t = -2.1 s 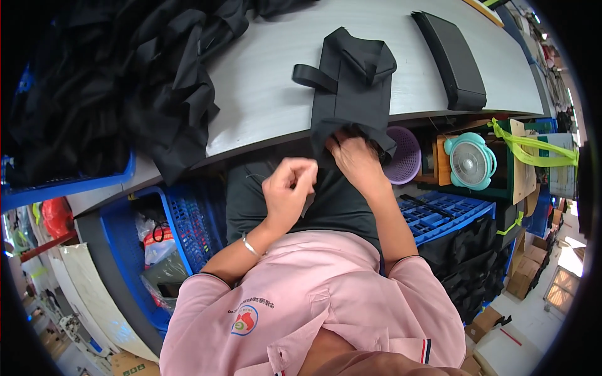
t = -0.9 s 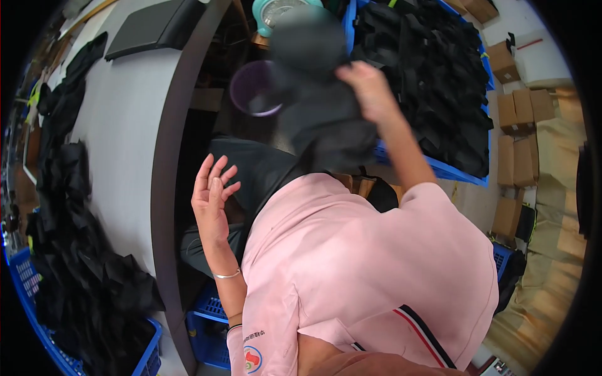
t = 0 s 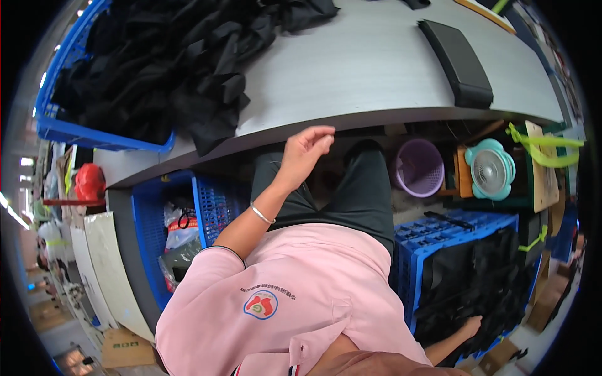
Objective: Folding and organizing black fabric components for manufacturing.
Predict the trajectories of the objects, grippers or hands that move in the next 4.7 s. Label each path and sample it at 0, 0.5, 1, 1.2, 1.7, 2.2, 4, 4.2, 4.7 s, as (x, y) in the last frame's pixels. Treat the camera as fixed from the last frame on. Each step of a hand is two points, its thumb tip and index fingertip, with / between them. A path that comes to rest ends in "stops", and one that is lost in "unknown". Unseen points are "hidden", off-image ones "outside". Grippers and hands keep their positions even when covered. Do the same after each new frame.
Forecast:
black fabric sleeve with strap: (307, 13) (307, 13) (360, 71) (357, 76) (366, 111) (383, 125) (333, 162) (311, 152) (294, 150)
left hand: (329, 140)/(334, 133) (312, 29)/(297, 26) (348, 124)/(345, 98) (343, 89)/(339, 72) (387, 175)/(394, 166) (366, 149)/(371, 153) (350, 107)/(334, 79) (336, 106)/(320, 82) (328, 118)/(328, 104)
right hand: (474, 311)/(483, 309) (416, 164)/(418, 140) (363, 97)/(377, 77) (365, 110)/(371, 84) (361, 105)/(358, 98) (372, 86)/(366, 86) (321, 178)/(317, 176) (375, 135)/(368, 135) (405, 131)/(396, 135)

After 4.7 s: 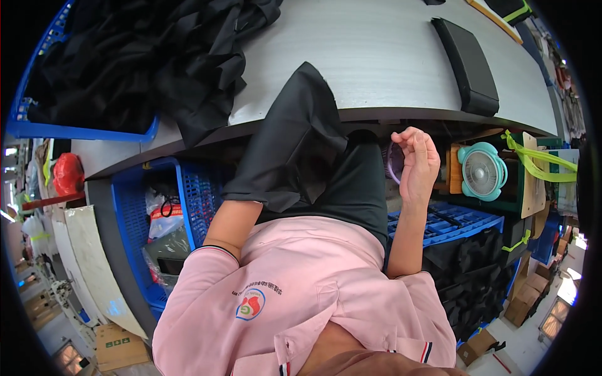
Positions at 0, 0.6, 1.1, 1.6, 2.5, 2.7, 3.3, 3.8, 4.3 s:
black fabric sleeve with strap: (290, 141) (309, 150) (322, 121) (324, 82) (370, 43) (366, 46) (347, 35) stops
flat black stiffener sheet: hidden hidden hidden hidden hidden hidden (462, 58) (438, 79) (333, 114)
left hand: (334, 111)/(334, 95) (316, 150)/(320, 129) (338, 143)/(345, 126) (321, 105)/(330, 98) (354, 59)/(365, 57) (361, 67)/(359, 62) (316, 67)/(298, 45) (380, 128)/(377, 88) (351, 127)/(360, 110)
right hand: (416, 137)/(406, 139) (391, 137)/(389, 137) (378, 121)/(401, 93) (403, 110)/(412, 112) (386, 80)/(382, 70) (370, 88)/(381, 86) (461, 70)/(473, 70) (432, 114)/(436, 107) (371, 166)/(374, 164)

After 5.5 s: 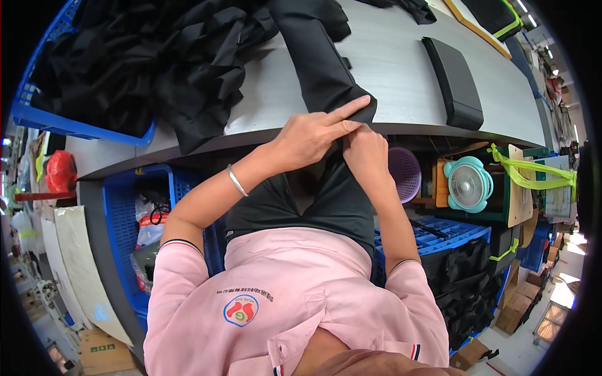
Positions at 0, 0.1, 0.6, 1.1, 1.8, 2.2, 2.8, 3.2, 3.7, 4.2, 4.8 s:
black fabric sleeve with strap: (322, 61) (305, 67) (374, 88) (383, 100) (380, 97) (377, 97) (386, 86) (370, 90) (368, 77) (343, 78) (340, 72)
flat black stiffener sheet: (337, 141) (326, 130) (362, 157) (371, 162) (375, 163) (370, 160) hidden hidden hidden hidden hidden
left hand: (320, 125)/(348, 110) (309, 119)/(339, 106) (327, 157)/(333, 124) (338, 143)/(340, 134) (356, 147)/(366, 125) (355, 150)/(364, 121) (326, 133)/(330, 112) (322, 137)/(331, 136) (340, 140)/(347, 142) (309, 116)/(283, 92) (369, 125)/(378, 122)
right hand: (348, 136)/(343, 114) (347, 149)/(342, 126) (377, 121)/(378, 111) (396, 125)/(387, 116) (396, 127)/(380, 115) (392, 123)/(374, 115) (367, 125)/(368, 114) (337, 134)/(340, 115) (330, 129)/(329, 109) (315, 118)/(318, 106) (317, 139)/(320, 120)

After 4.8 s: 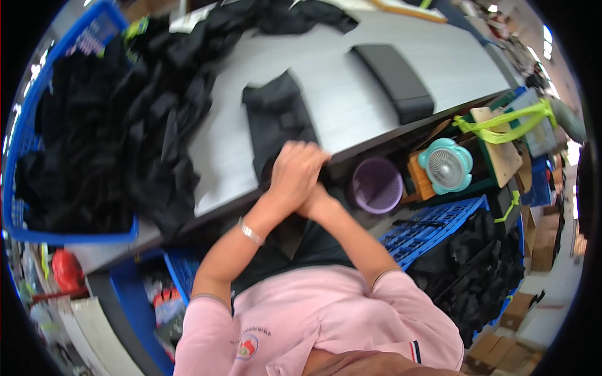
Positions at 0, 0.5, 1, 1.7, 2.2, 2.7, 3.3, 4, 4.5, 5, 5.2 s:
black fabric sleeve with strap: (280, 122) (271, 166) (314, 215) (338, 228) (451, 269) hidden hidden hidden hidden hidden hidden
black fabric sleeve with strap: hidden hidden hidden hidden hidden hidden hidden (257, 144) (282, 136) (307, 145) (302, 168)
left hand: (318, 166)/(326, 160) (253, 175)/(260, 165) (283, 201)/(301, 195) (317, 235)/(327, 226) (340, 260)/(348, 248) (337, 254)/(339, 245) (232, 122)/(221, 109) (247, 164)/(252, 157) (298, 171)/(282, 140) (327, 187)/(327, 182) (346, 221)/(346, 218)
right hand: (280, 191)/(278, 173) (287, 242)/(282, 232) (370, 219)/(357, 218) (378, 229)/(379, 215) (461, 270)/(476, 268) (420, 261)/(442, 258) (446, 243)/(459, 231) (296, 177)/(279, 161) (317, 158)/(314, 158) (308, 195)/(306, 182) (296, 153)/(295, 137)

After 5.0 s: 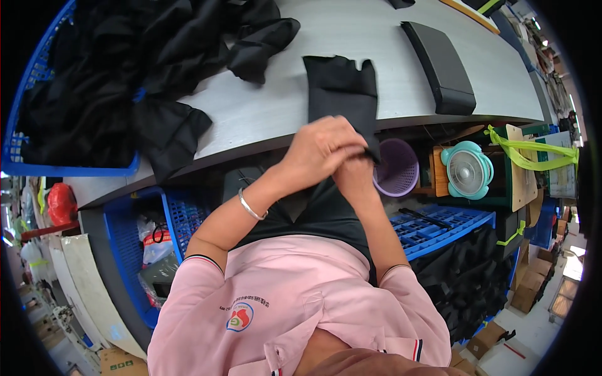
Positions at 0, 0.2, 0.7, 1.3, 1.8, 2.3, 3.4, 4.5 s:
black fabric sleeve with strap: (342, 102) (332, 124) (353, 162) (366, 162) (356, 125) (360, 118) (309, 140) (336, 199)
left hand: (355, 151)/(356, 145) (367, 192)/(368, 189) (337, 136)/(326, 117) (295, 72)/(275, 54) (361, 176)/(358, 172) (351, 180)/(348, 180) (310, 101)/(309, 104) (362, 194)/(378, 180)
right hand: (329, 155)/(330, 141) (327, 108)/(330, 91) (335, 92)/(335, 77) (350, 116)/(351, 92) (304, 88)/(307, 66) (333, 97)/(334, 79) (355, 153)/(359, 132) (274, 175)/(269, 176)

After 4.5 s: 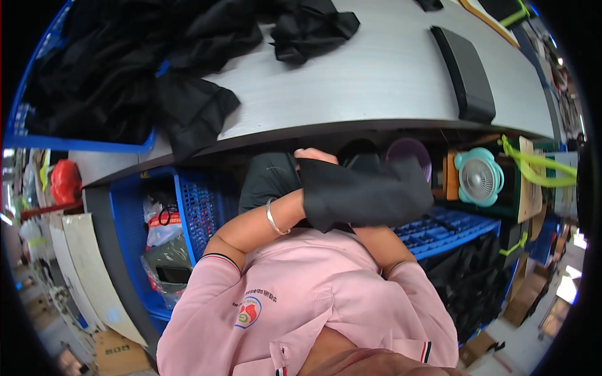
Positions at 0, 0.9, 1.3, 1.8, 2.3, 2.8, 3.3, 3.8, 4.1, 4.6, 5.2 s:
black fabric sleeve with strap: (362, 193) (292, 185) (325, 160) (337, 150) (393, 62) (407, 62) (410, 71) (397, 51) stops
flat black stiffener sheet: hidden hidden hidden hidden hidden hidden hidden (463, 64) (466, 68) (392, 121) (398, 136)
left hand: (388, 189)/(404, 177) (326, 131)/(323, 111) (335, 131)/(352, 124) (351, 131)/(362, 129) (366, 115)/(370, 103) (380, 57)/(380, 59) (394, 67)/(400, 73) (360, 64)/(360, 49) (383, 88)/(381, 69) (388, 138)/(399, 118) (395, 146)/(391, 123)
right hand: (299, 164)/(293, 164) (360, 188)/(349, 181) (402, 146)/(404, 123) (385, 169)/(388, 159) (450, 69)/(451, 63) (423, 88)/(412, 83) (419, 92)/(416, 89) (453, 79)/(461, 78) (471, 78)/(473, 80) (391, 175)/(390, 173) (394, 180)/(396, 162)

